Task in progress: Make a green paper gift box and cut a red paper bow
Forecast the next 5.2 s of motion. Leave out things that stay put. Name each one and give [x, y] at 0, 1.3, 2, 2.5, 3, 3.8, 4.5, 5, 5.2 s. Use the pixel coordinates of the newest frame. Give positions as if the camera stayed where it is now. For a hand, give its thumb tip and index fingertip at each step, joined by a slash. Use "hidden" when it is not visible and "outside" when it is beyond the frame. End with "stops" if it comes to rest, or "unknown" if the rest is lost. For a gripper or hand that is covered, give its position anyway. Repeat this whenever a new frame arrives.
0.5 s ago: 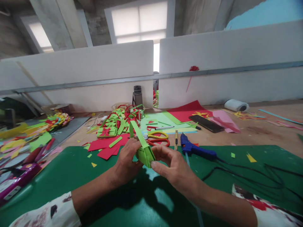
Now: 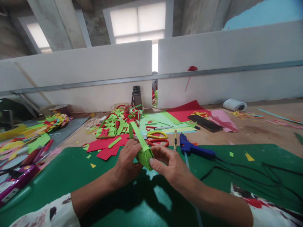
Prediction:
green paper gift box with handle: [145, 156] [149, 160] [147, 156] [148, 154] [149, 153] [153, 153] [151, 155] stops
left hand: [146, 158]/[149, 146] [149, 160]/[152, 149] [146, 157]/[150, 145] [147, 159]/[148, 145] [144, 157]/[146, 145] [142, 160]/[145, 146] [141, 163]/[147, 159] [141, 164]/[146, 164] [141, 164]/[145, 156]
right hand: [148, 159]/[148, 156] [153, 149]/[145, 148] [151, 155]/[147, 152] [152, 166]/[147, 142] [155, 162]/[150, 143] [161, 159]/[156, 144] [162, 163]/[153, 145] [159, 164]/[154, 165] [160, 164]/[152, 150]

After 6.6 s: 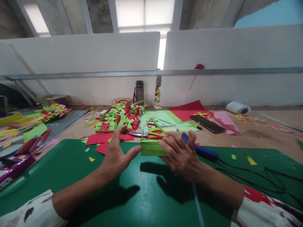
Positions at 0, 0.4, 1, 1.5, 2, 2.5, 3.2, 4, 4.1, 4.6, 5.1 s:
green paper gift box with handle: [154, 148] [151, 150] [148, 139] [152, 141] [151, 143] [152, 141] [151, 147] [153, 148] stops
left hand: [139, 145]/[130, 127] [142, 143]/[149, 147] [141, 141]/[137, 134] [146, 144]/[140, 133] [144, 141]/[141, 134] [147, 142]/[146, 140] [140, 136]/[143, 143] [150, 147]/[142, 135] [150, 148]/[142, 135] [149, 150]/[142, 133] [151, 151]/[144, 132]
right hand: [162, 153]/[158, 142] [165, 158]/[154, 153] [163, 143]/[161, 131] [167, 146]/[162, 131] [165, 140]/[160, 136] [165, 136]/[161, 138] [163, 138]/[159, 135] [159, 144]/[159, 139] [159, 145]/[159, 140] [158, 152]/[158, 140] [157, 155]/[158, 138]

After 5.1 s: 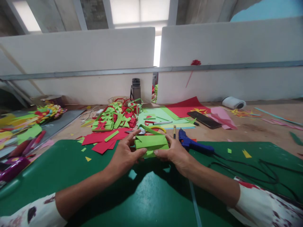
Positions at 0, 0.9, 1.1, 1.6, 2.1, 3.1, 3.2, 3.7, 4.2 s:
green paper gift box with handle: [151, 145] [151, 146] [151, 146] [151, 143] [144, 143] [147, 145] stops
left hand: [147, 148]/[140, 130] [148, 147]/[141, 134] [148, 148]/[142, 133] [146, 146]/[139, 130] [137, 140]/[134, 129] [141, 147]/[137, 129] [141, 146]/[136, 129] [134, 150]/[132, 151] [136, 151]/[133, 152]
right hand: [153, 152]/[155, 134] [154, 155]/[155, 152] [153, 155]/[154, 152] [158, 151]/[157, 150] [161, 143]/[166, 149] [162, 149]/[165, 152] stops

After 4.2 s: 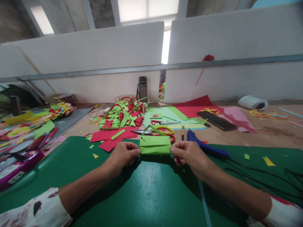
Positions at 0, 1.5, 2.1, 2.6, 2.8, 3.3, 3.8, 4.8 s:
green paper gift box with handle: [155, 146] [152, 149] [153, 150] [146, 137] [145, 138] [143, 139] [144, 139] [141, 136]
left hand: [142, 151]/[138, 152] [144, 165]/[148, 135] [146, 156]/[151, 145] [138, 141]/[144, 134] [138, 142]/[143, 137] [134, 141]/[140, 140] [139, 138]/[145, 135] [117, 133]/[115, 134]
right hand: [170, 149]/[175, 153] [169, 153]/[170, 159] [165, 155]/[161, 143] [167, 152]/[161, 141] [168, 152]/[163, 143] [169, 152]/[164, 144] [168, 152]/[163, 144] [170, 149]/[167, 146]

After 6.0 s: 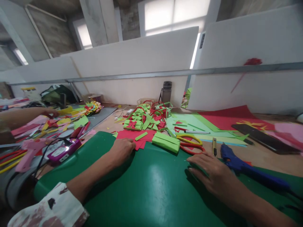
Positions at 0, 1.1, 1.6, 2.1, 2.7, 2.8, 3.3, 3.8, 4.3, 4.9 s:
small red paper rectangle: [134, 145] [191, 173] [215, 175] [212, 173] [204, 166] [198, 164] [205, 160] [206, 159] [207, 163] [211, 167]
left hand: [132, 147]/[131, 153] [179, 153]/[170, 153] [207, 173]/[197, 166] [195, 166]/[188, 166] [193, 161]/[196, 164] [190, 159]/[192, 162] [182, 152]/[181, 142] [193, 163]/[191, 168] [194, 164]/[191, 167] [194, 161]/[189, 163]
right hand: [190, 166]/[186, 163] [199, 173]/[197, 178] [205, 173]/[208, 175] [211, 170]/[212, 172] [216, 177]/[205, 166] [218, 173]/[207, 165] [207, 169]/[201, 169] [209, 166]/[206, 172] [211, 165]/[211, 169] [212, 168]/[217, 176]

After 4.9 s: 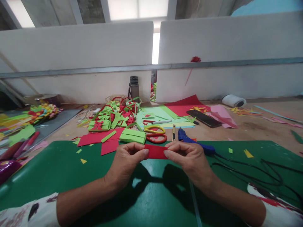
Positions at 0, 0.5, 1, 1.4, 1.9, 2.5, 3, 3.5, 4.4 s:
small red paper rectangle: [156, 152] [157, 155] [157, 155] [156, 159] [157, 159] [157, 160] [157, 160] [157, 160] [160, 161]
left hand: [150, 150]/[147, 152] [151, 152]/[145, 155] [150, 152]/[147, 152] [154, 157]/[150, 158] [155, 156]/[151, 158] [156, 158]/[151, 159] [156, 159]/[153, 160] [157, 159]/[152, 162] [162, 167]/[162, 165]
right hand: [164, 151]/[167, 157] [165, 153]/[170, 161] [164, 152]/[169, 160] [160, 154]/[165, 162] [161, 153]/[166, 162] [161, 154]/[166, 163] [162, 154]/[166, 163] [160, 155]/[164, 163] [160, 159]/[164, 168]

